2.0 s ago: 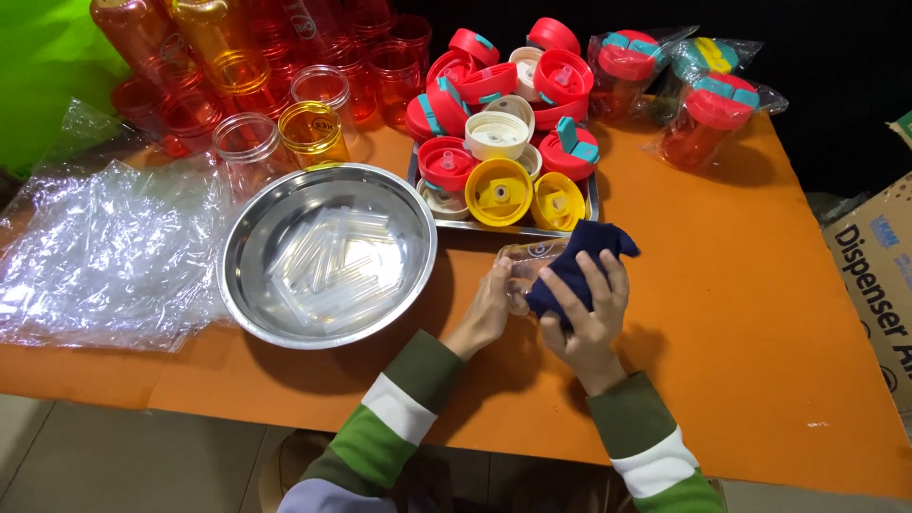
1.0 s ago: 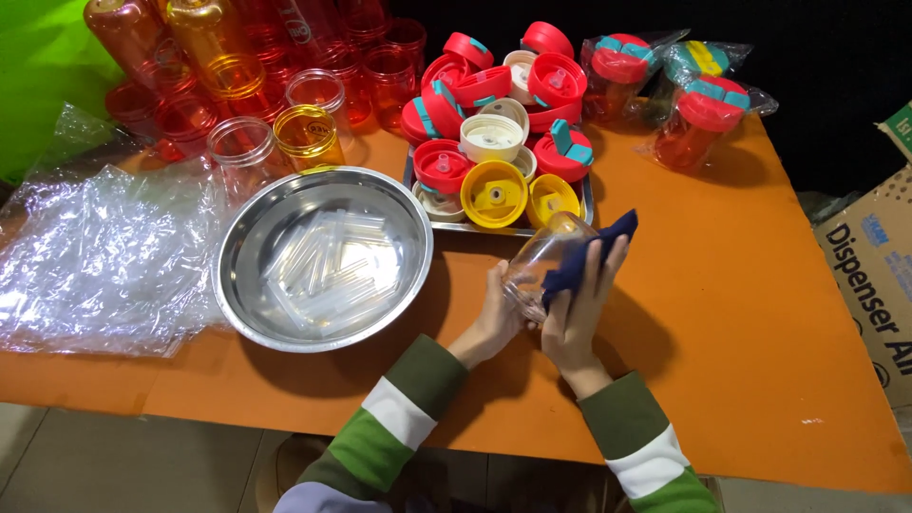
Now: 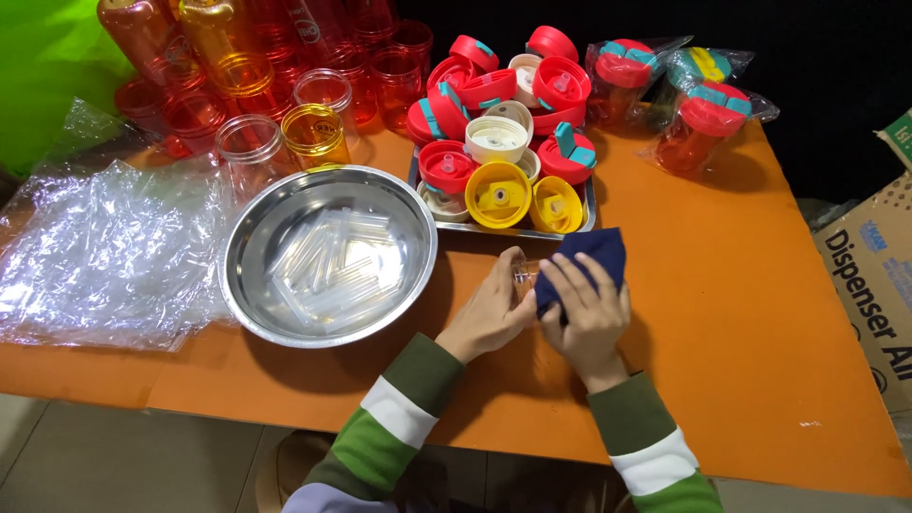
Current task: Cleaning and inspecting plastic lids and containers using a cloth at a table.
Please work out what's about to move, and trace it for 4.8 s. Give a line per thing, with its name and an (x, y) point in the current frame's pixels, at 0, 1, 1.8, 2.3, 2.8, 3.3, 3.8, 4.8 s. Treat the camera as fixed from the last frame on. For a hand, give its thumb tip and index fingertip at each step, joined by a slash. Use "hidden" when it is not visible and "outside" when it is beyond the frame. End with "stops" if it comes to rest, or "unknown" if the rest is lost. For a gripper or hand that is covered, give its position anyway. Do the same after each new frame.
clear plastic jar: (544, 282) (544, 289) (546, 292) (541, 283) (526, 276) (541, 286) (526, 288) (547, 295)
navy blue cloth: (584, 268) (568, 273) (578, 288) (572, 301) (566, 293) (583, 293) (556, 308) (569, 318)
left hand: (538, 293)/(523, 248) (534, 320)/(534, 254) (531, 325)/(528, 250) (513, 254)/(522, 239) (526, 296)/(523, 235) (512, 297)/(508, 236) (498, 233)/(522, 232) (508, 288)/(518, 244)
right hand: (555, 302)/(540, 264) (550, 315)/(536, 266) (580, 267)/(561, 256) (549, 319)/(567, 268) (528, 331)/(520, 281) (588, 278)/(558, 265) (523, 349)/(549, 278) (581, 255)/(546, 267)

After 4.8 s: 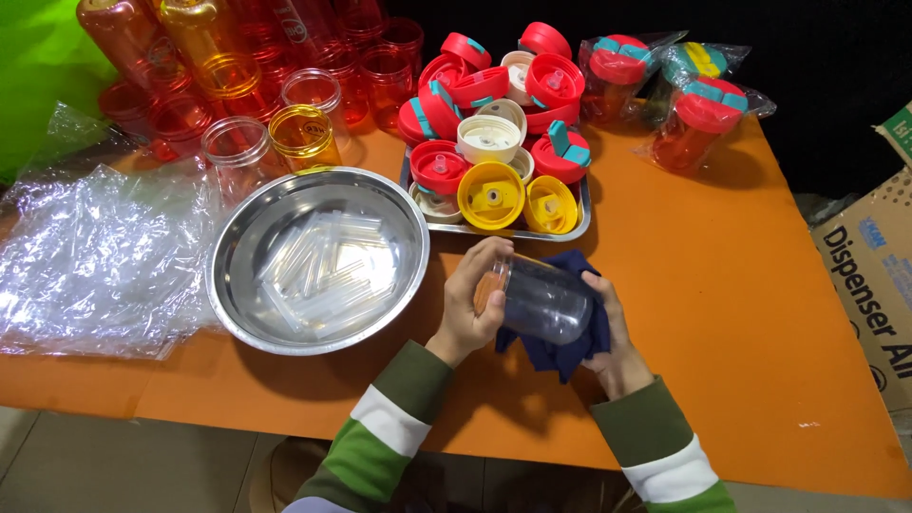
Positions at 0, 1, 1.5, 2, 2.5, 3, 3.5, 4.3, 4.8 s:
clear plastic jar: (542, 299) (554, 279) (544, 268) (544, 301) (531, 285) (536, 286) (541, 295) (539, 269) (510, 261)
navy blue cloth: (564, 322) (588, 290) (568, 296) (582, 295) (565, 295) (575, 291) (563, 304) (569, 304) (603, 284)
left hand: (502, 293)/(512, 247) (505, 258)/(534, 262) (491, 253)/(524, 259) (517, 275)/(528, 265) (512, 275)/(520, 250) (523, 290)/(526, 257) (532, 303)/(535, 266) (544, 302)/(495, 228) (536, 301)/(477, 224)
right hand: (577, 257)/(540, 270) (539, 301)/(598, 264) (512, 306)/(613, 261) (547, 311)/(563, 277) (512, 331)/(522, 273) (535, 312)/(552, 258) (561, 283)/(548, 269) (606, 240)/(567, 260) (600, 261)/(614, 262)

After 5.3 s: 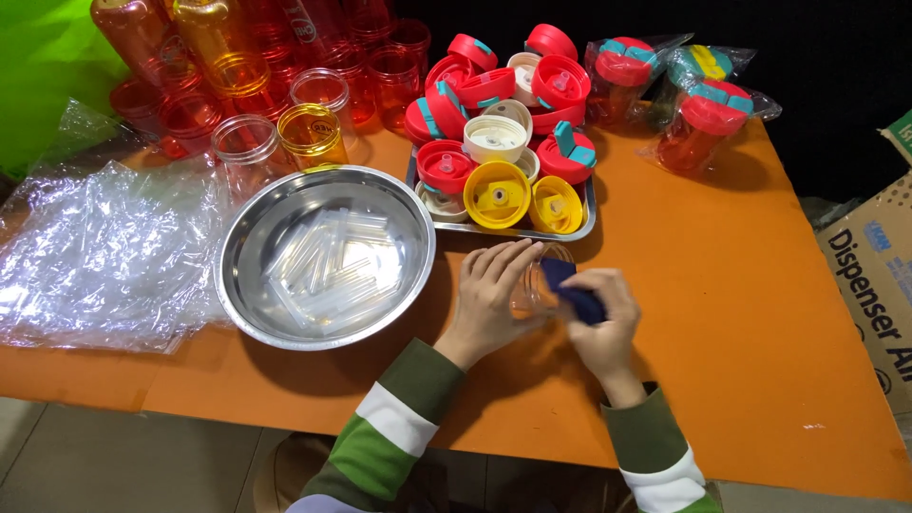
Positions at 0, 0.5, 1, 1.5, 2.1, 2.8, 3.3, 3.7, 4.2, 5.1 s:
clear plastic jar: (536, 279) (534, 280) (537, 278) (542, 292) (550, 282) (554, 294) (565, 293) (557, 274) (562, 284) (556, 293)
navy blue cloth: (574, 291) (557, 303) (554, 301) (535, 319) (565, 286) (565, 296) (577, 294) (569, 280) (573, 288) (562, 299)
left hand: (546, 307)/(543, 244) (538, 314)/(543, 242) (533, 312)/(540, 242) (541, 302)/(561, 263) (562, 305)/(515, 225) (548, 332)/(543, 243) (543, 324)/(545, 242) (542, 274)/(517, 226) (540, 318)/(529, 234) (544, 331)/(538, 254)
right hand: (558, 296)/(562, 287) (561, 306)/(561, 294) (554, 302)/(542, 286) (512, 346)/(529, 277) (586, 281)/(628, 227) (585, 285)/(594, 242) (603, 271)/(598, 244) (567, 307)/(617, 228) (614, 272)/(607, 234) (586, 280)/(583, 252)

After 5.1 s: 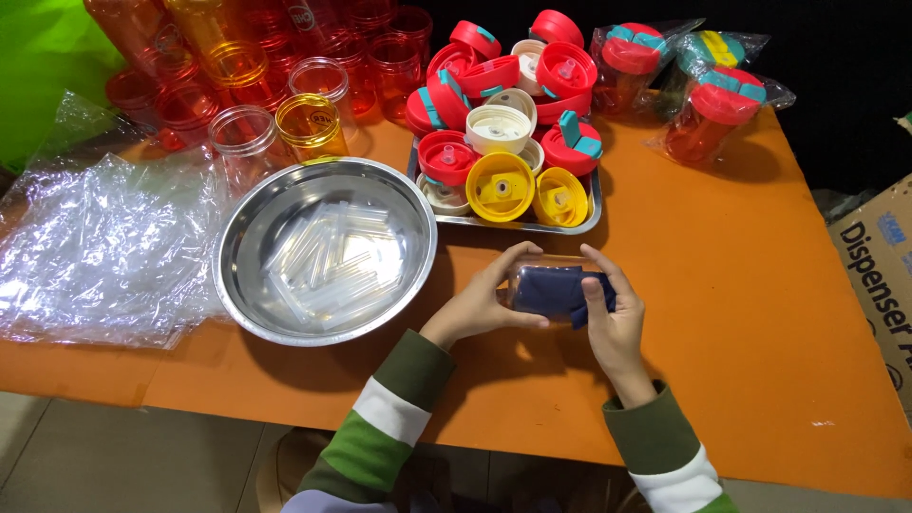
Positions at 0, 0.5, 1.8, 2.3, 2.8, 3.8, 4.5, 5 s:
left hand: (546, 326)/(540, 248) (540, 317)/(554, 259) (541, 283)/(528, 242) (543, 313)/(549, 259) (546, 304)/(528, 236) (542, 327)/(549, 263) (554, 307)/(532, 239) (549, 321)/(553, 251)
right hand: (589, 274)/(587, 245) (592, 279)/(589, 254) (569, 287)/(576, 271) (592, 269)/(592, 250) (598, 268)/(602, 250) (578, 271)/(572, 253) (586, 263)/(589, 245) (602, 258)/(599, 247)

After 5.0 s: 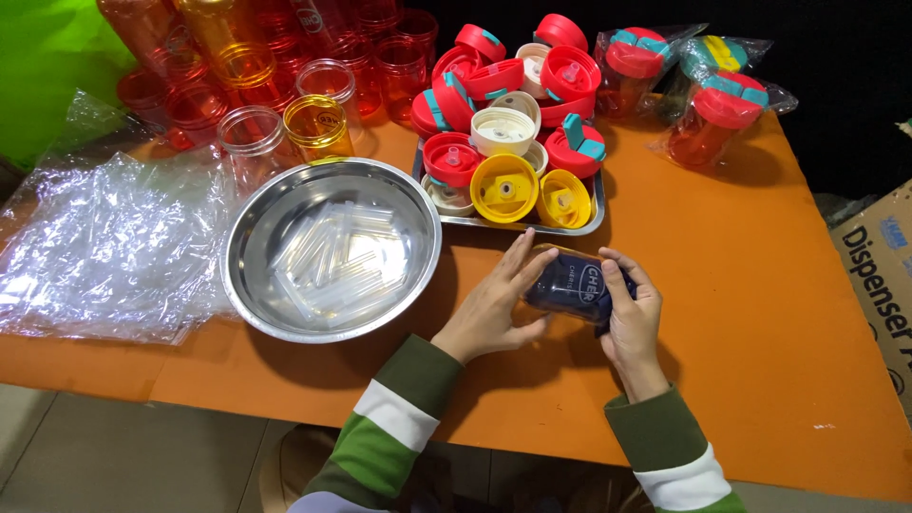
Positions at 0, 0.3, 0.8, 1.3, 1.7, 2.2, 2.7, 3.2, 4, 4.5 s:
clear plastic jar: (573, 285) (563, 290) (562, 294) (557, 291) (563, 290) (558, 289) (560, 289) (560, 294) (561, 288) (555, 289)
left hand: (552, 321)/(556, 251) (544, 292)/(531, 250) (530, 329)/(545, 255) (546, 304)/(527, 249) (540, 327)/(547, 259) (547, 312)/(528, 254) (556, 340)/(544, 232) (536, 331)/(546, 254) (539, 326)/(537, 241) (547, 316)/(520, 231)
right hand: (605, 259)/(603, 248) (590, 265)/(594, 255) (581, 288)/(592, 232) (574, 277)/(576, 244) (578, 273)/(582, 245) (578, 273)/(581, 248) (583, 274)/(584, 248) (600, 270)/(590, 246) (601, 269)/(593, 248) (599, 264)/(586, 247)

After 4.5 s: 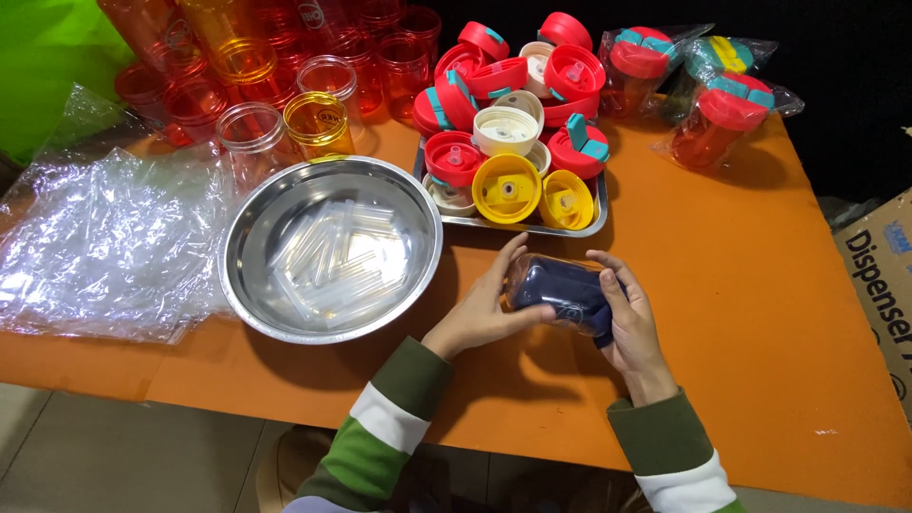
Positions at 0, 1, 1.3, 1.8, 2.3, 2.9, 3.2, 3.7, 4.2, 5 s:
left hand: (551, 319)/(525, 233) (547, 314)/(537, 251) (538, 337)/(552, 251) (537, 298)/(525, 237) (541, 329)/(540, 250) (531, 329)/(538, 247) (538, 279)/(513, 236) (549, 338)/(538, 248) (540, 335)/(540, 255) (535, 350)/(540, 268)
right hand: (604, 267)/(590, 250) (611, 267)/(588, 254) (606, 266)/(587, 254) (571, 299)/(595, 239) (584, 285)/(595, 243) (601, 268)/(592, 250) (562, 302)/(584, 245) (594, 273)/(585, 253) (582, 286)/(586, 250) (593, 279)/(584, 256)

